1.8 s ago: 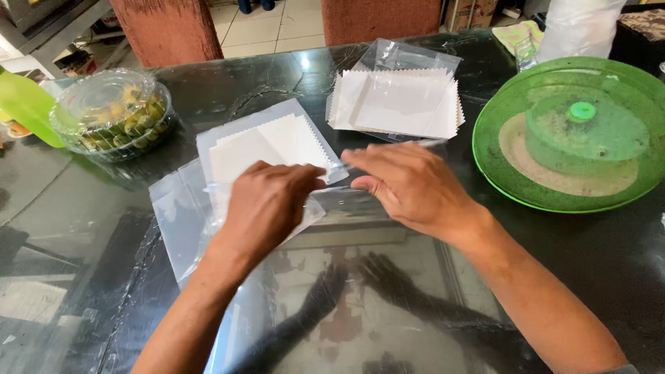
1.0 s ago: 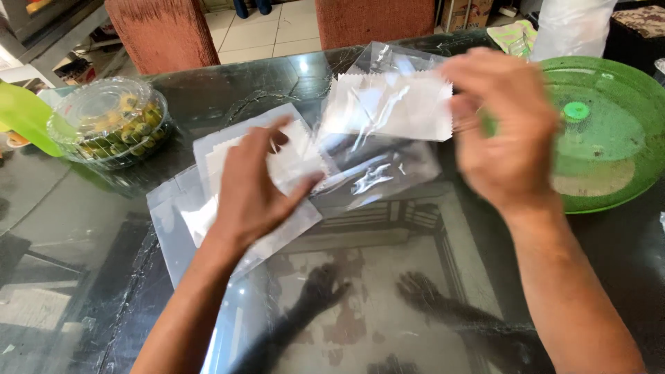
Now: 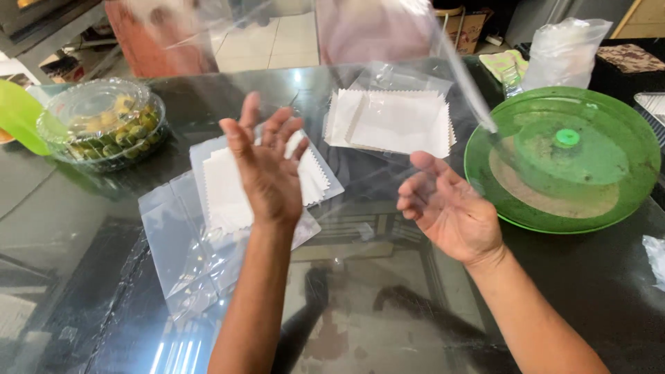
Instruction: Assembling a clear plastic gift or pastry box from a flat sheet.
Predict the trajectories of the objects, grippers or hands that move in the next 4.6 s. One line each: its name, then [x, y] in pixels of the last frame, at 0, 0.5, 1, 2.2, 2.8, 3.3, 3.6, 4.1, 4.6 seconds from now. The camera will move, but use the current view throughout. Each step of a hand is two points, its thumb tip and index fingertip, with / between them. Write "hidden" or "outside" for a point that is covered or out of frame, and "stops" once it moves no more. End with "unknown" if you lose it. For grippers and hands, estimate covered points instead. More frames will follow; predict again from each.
clear plastic folding box: [332, 130] [429, 137] [446, 158] [419, 167] [408, 220] [410, 229] [411, 230] [400, 214] [400, 221]
left hand: [224, 134]/[256, 97] [301, 156]/[333, 125] [314, 158]/[334, 131] [306, 154]/[323, 118] [328, 174]/[288, 98] [332, 186]/[324, 181] [332, 184]/[321, 181] [313, 156]/[324, 155] [306, 168]/[322, 188]
right hand: [447, 175]/[421, 158] [360, 162]/[341, 135] [349, 180]/[329, 131] [638, 152]/[593, 77] [599, 143]/[510, 190] [573, 125]/[505, 173] [584, 130]/[503, 177] [524, 110]/[494, 121] [523, 111]/[535, 95]

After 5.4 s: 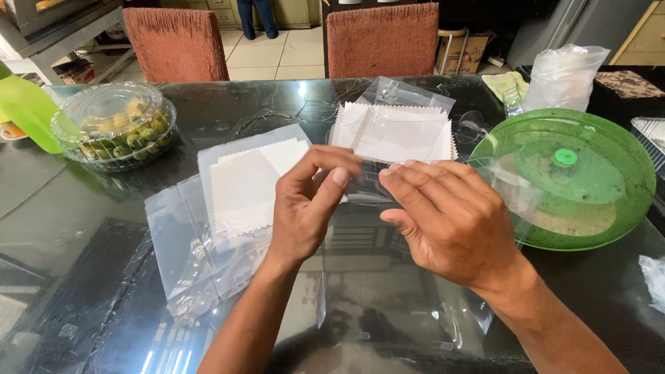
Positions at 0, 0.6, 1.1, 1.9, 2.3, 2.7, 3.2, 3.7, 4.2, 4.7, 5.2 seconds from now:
clear plastic folding box: [416, 244] [424, 253] [404, 234] [398, 243] [404, 244] [444, 259] [403, 330] [395, 346] [395, 364] [412, 354] [410, 351]
left hand: [338, 176]/[346, 173] [364, 193]/[366, 185] [342, 185]/[346, 179] [317, 186]/[321, 184] [307, 191]/[314, 187] [351, 316]/[224, 172] outside outside/[356, 360] outside outside/[367, 364] outside/[357, 362]
right hand: [381, 212]/[388, 174] [383, 194]/[386, 178] [415, 184]/[414, 146] [475, 193]/[473, 176] [515, 197]/[511, 181] [606, 305]/[600, 179] outside/[506, 362] outside/[421, 363] outside outside outside

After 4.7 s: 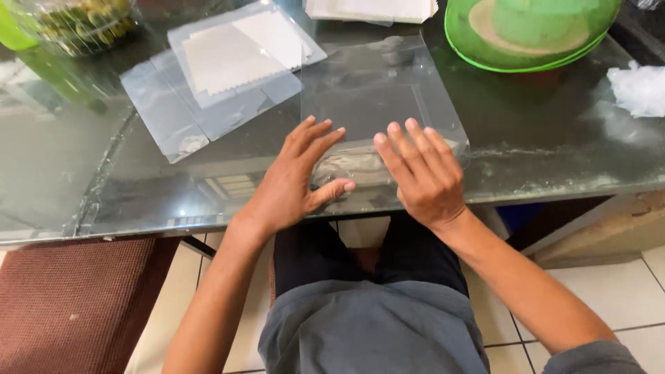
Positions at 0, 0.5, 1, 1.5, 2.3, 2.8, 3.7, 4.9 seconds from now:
clear plastic folding box: [379, 119] [378, 117] [376, 116] [377, 120] [369, 112] [369, 114] [373, 113] [449, 124]
left hand: [350, 188]/[339, 132] [346, 181]/[329, 129] [325, 160]/[319, 144] [326, 153]/[322, 146] [356, 150]/[350, 140] [384, 152]/[382, 141] [280, 183]/[273, 121] [412, 176]/[396, 155]
right hand: [404, 156]/[381, 134] [355, 169]/[353, 129] [347, 163]/[351, 137] [340, 152]/[342, 143] [372, 148]/[371, 139] [396, 150]/[401, 136] [443, 175]/[452, 115] [484, 146]/[482, 120]

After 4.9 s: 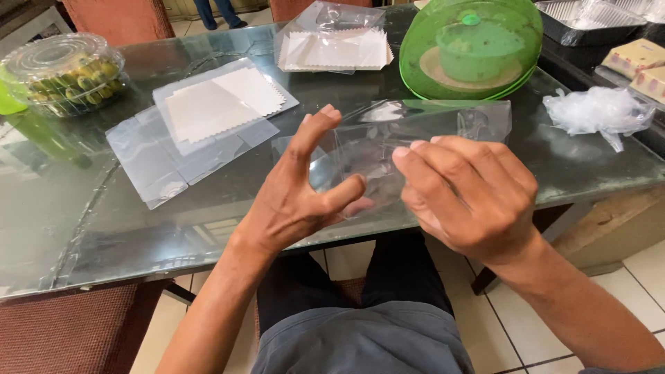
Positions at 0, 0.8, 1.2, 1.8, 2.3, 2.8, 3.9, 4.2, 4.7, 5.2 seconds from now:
clear plastic folding box: [390, 154] [372, 157] [381, 140] [381, 140] [374, 137] [344, 140] [343, 132] [337, 136] [339, 135] [359, 140]
left hand: [369, 200]/[351, 182] [365, 201]/[362, 178] [372, 196]/[333, 134] [344, 161]/[336, 152] [337, 160]/[332, 155] [309, 162]/[262, 135] [379, 150]/[378, 142] [375, 154]/[375, 146] [368, 158]/[370, 155] [341, 198]/[313, 166]
right hand: [413, 167]/[402, 147] [403, 169]/[401, 158] [388, 136]/[385, 124] [361, 151]/[357, 124] [360, 168]/[358, 134] [414, 121]/[422, 110] [393, 155]/[397, 113] [391, 158]/[389, 119] [395, 155]/[386, 123] [452, 101]/[450, 95]

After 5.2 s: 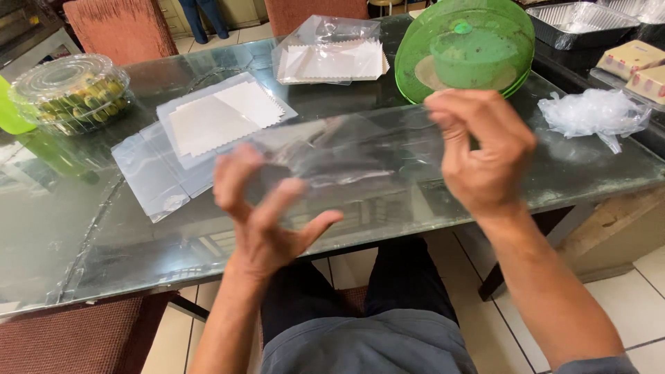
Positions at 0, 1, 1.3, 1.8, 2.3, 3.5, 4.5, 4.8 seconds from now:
clear plastic folding box: [348, 145] [384, 128] [376, 137] [373, 131] [362, 121] [351, 127] [346, 134] [353, 137]
left hand: [331, 204]/[299, 173] [362, 185]/[327, 142] [364, 183]/[335, 140] [371, 179]/[327, 134] [359, 171]/[330, 134] [328, 175]/[315, 146] [343, 177]/[303, 139] [344, 179]/[306, 142]
right hand: [435, 105]/[432, 100] [368, 133]/[361, 117] [373, 147]/[367, 130] [376, 131]/[376, 123] [370, 102]/[374, 102] [346, 141]/[343, 117] [348, 143]/[338, 134] [349, 143]/[341, 138]

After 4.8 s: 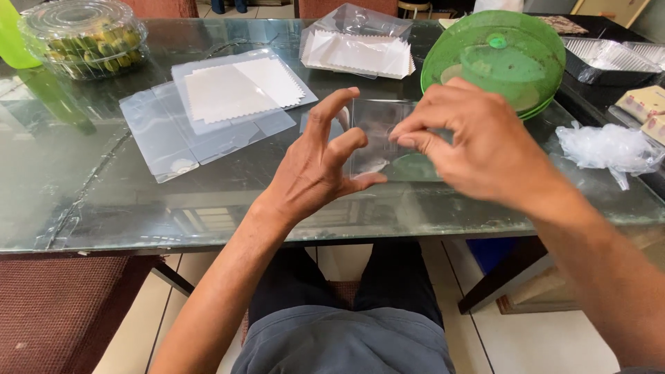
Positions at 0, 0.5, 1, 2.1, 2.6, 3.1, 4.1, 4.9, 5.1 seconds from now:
clear plastic folding box: [405, 137] [406, 134] [405, 132] [396, 123] [407, 135] [414, 137] [386, 120] [378, 116] [379, 115]
left hand: [381, 177]/[359, 134] [383, 175]/[363, 129] [387, 176]/[370, 128] [370, 169]/[374, 135] [371, 177]/[384, 142] [375, 181]/[379, 148] [354, 155]/[345, 117] [359, 140]/[355, 138] [359, 140]/[355, 137]
right hand: [403, 141]/[396, 136] [398, 149]/[392, 133] [403, 146]/[395, 131] [405, 123]/[406, 101] [393, 139]/[396, 102] [394, 146]/[393, 104] [374, 137]/[391, 119] [376, 138]/[386, 132] [375, 136]/[386, 130]

